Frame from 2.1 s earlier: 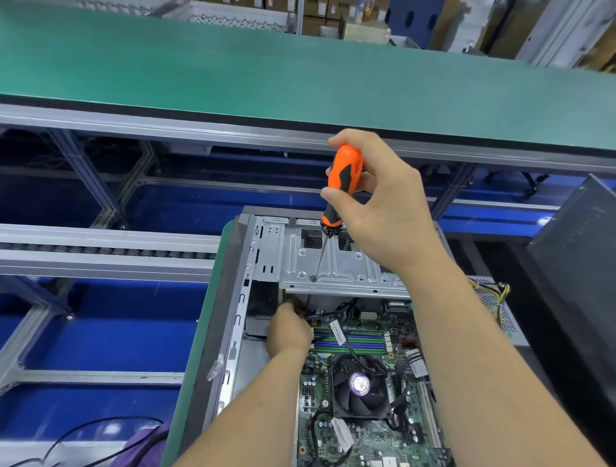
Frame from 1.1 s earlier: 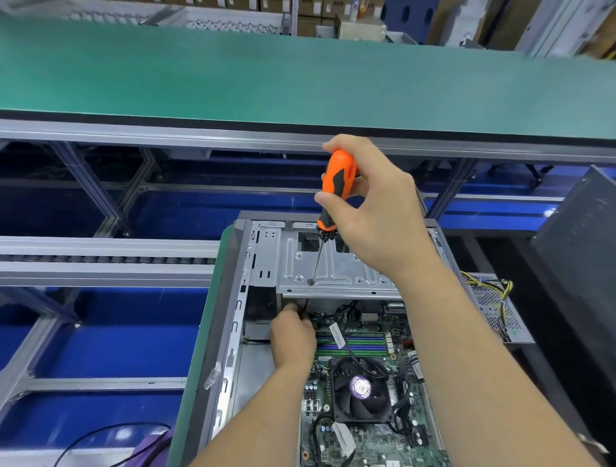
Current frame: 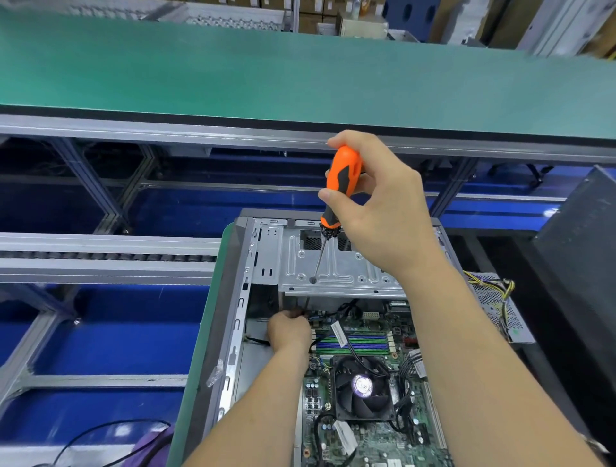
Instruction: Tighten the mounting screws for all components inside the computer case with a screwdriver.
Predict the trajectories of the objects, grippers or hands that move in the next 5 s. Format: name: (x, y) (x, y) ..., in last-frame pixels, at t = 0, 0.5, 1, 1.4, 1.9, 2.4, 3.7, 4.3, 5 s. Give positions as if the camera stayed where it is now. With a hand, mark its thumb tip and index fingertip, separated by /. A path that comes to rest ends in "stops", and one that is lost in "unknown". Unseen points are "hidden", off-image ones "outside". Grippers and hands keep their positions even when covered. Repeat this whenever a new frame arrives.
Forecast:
orange and black screwdriver: (332, 214) (338, 210) (339, 208) (339, 209) (342, 208) (342, 207) (338, 207) (339, 207) (335, 200)
right hand: (322, 192)/(330, 149) (328, 187)/(336, 143) (329, 186)/(337, 141) (329, 186)/(338, 142) (333, 183)/(342, 139) (333, 179)/(344, 135) (326, 181)/(338, 136) (327, 180)/(339, 130) (328, 176)/(329, 116)

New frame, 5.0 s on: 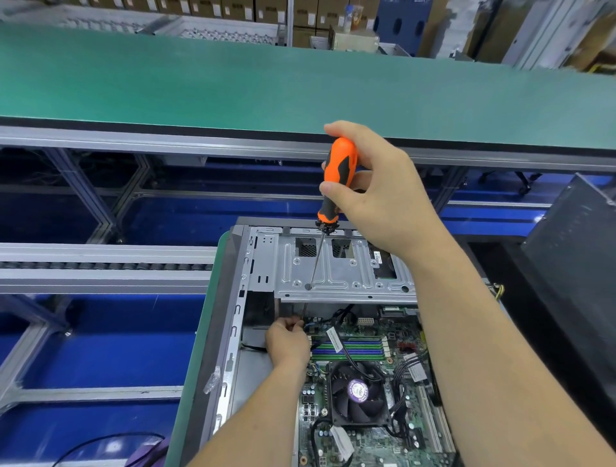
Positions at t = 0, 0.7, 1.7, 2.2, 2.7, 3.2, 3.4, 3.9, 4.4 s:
right hand: (322, 186)/(322, 129) (327, 184)/(326, 126) (328, 179)/(336, 133) (333, 176)/(341, 130) (332, 177)/(340, 132) (329, 177)/(344, 136) (327, 179)/(341, 136) (324, 177)/(348, 143) (326, 171)/(345, 139)

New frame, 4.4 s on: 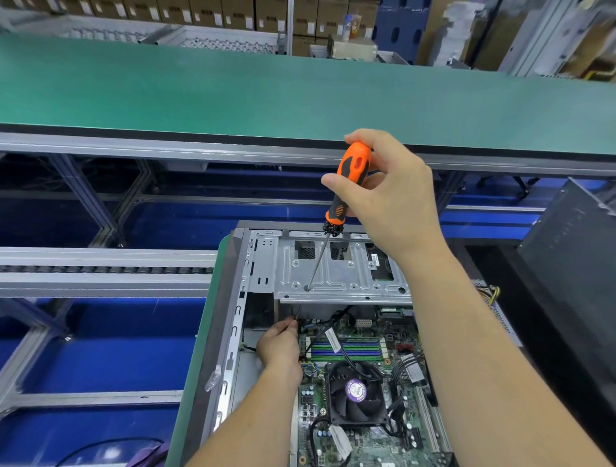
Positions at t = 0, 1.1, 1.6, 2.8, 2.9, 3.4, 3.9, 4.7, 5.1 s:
orange and black screwdriver: (338, 211) (320, 225) (317, 230) (312, 227) (315, 224) (316, 227) (312, 227) (319, 228) (318, 224)
left hand: (295, 330)/(293, 320) (293, 346)/(295, 350) (292, 345)/(296, 350) (295, 345)/(297, 349) (295, 344)/(296, 349) (299, 336)/(302, 345) (300, 341)/(303, 353) (300, 329)/(302, 343) (332, 217)/(324, 186)
right hand: (323, 175)/(341, 145) (297, 194)/(314, 161) (296, 199)/(313, 167) (301, 188)/(302, 155) (310, 184)/(309, 153) (302, 182)/(305, 156) (302, 193)/(297, 159) (299, 190)/(303, 158) (302, 190)/(301, 155)

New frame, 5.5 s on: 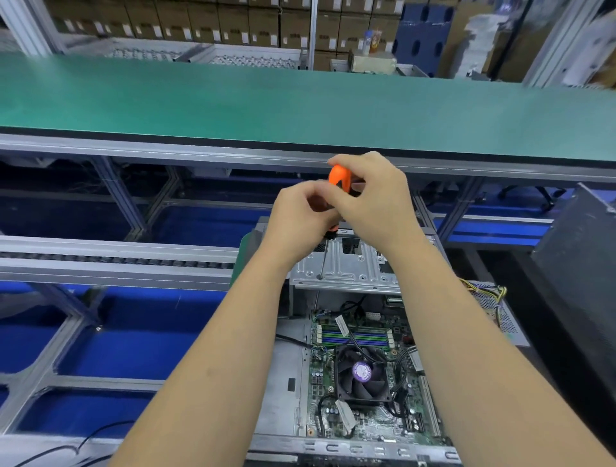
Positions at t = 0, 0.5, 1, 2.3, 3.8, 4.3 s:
left hand: (345, 211)/(340, 201) (328, 267)/(324, 265) (325, 270)/(326, 270) (328, 269)/(323, 265) (321, 263)/(329, 266) (323, 262)/(331, 270)

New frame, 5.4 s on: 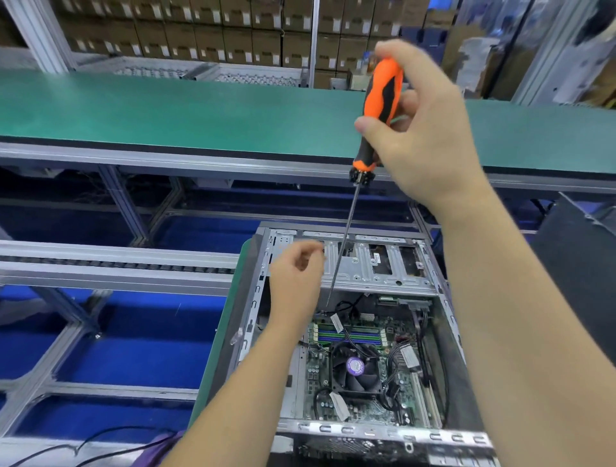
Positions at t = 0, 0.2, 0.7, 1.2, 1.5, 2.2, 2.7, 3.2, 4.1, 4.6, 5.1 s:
orange and black screwdriver: (365, 161) (366, 193) (378, 222) (374, 232) (373, 238) (404, 223) (387, 231) (388, 230) (382, 231) (371, 242) (374, 234)
black cable: (303, 344) (303, 344) (303, 344) (303, 344) (303, 344) (303, 344) (262, 331) (262, 336) (266, 335) (270, 342) (264, 334)
left hand: (318, 255)/(328, 249) (352, 202)/(359, 191) (360, 232)/(371, 227) (356, 245)/(360, 245) (354, 252)/(358, 245) (314, 285)/(318, 280) (299, 327)/(307, 327) (278, 358)/(286, 355) (305, 354)/(308, 362) (318, 370)/(314, 372) (297, 346)/(299, 353)
right hand: (356, 119)/(373, 53) (356, 159)/(373, 104) (375, 194)/(393, 151) (374, 203)/(391, 164) (372, 209)/(387, 172) (415, 197)/(438, 164) (395, 205)/(413, 170) (395, 204)/(413, 171) (386, 205)/(402, 170) (372, 218)/(385, 183) (375, 208)/(389, 175)

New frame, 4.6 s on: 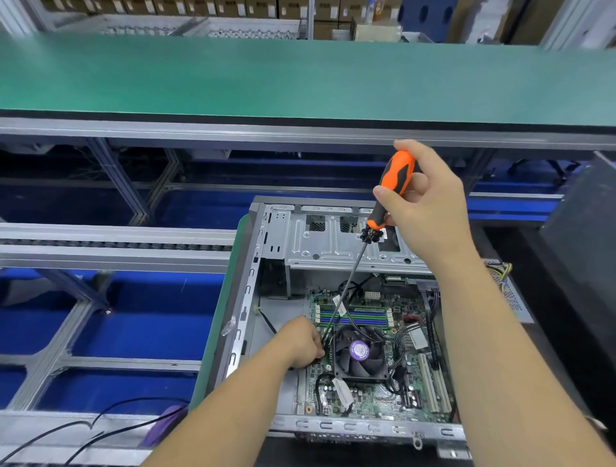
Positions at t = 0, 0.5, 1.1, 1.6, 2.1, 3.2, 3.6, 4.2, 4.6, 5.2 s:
orange and black screwdriver: (377, 219) (380, 208) (387, 199) (382, 201) (377, 203) (304, 243) (307, 240) (315, 231) stops
left hand: (321, 351)/(316, 353) (298, 328)/(300, 334) (306, 322)/(311, 322) (308, 322)/(311, 324) (307, 323)/(311, 322) (310, 330)/(310, 330) (299, 329)/(312, 328) (297, 331)/(309, 325) stops
right hand: (378, 189)/(394, 147) (382, 178)/(399, 136) (396, 168)/(417, 128) (389, 170)/(408, 128) (382, 174)/(402, 131) (289, 235)/(276, 178) (295, 230)/(285, 174) (303, 217)/(296, 159) (302, 221)/(295, 166) (303, 220)/(299, 165)

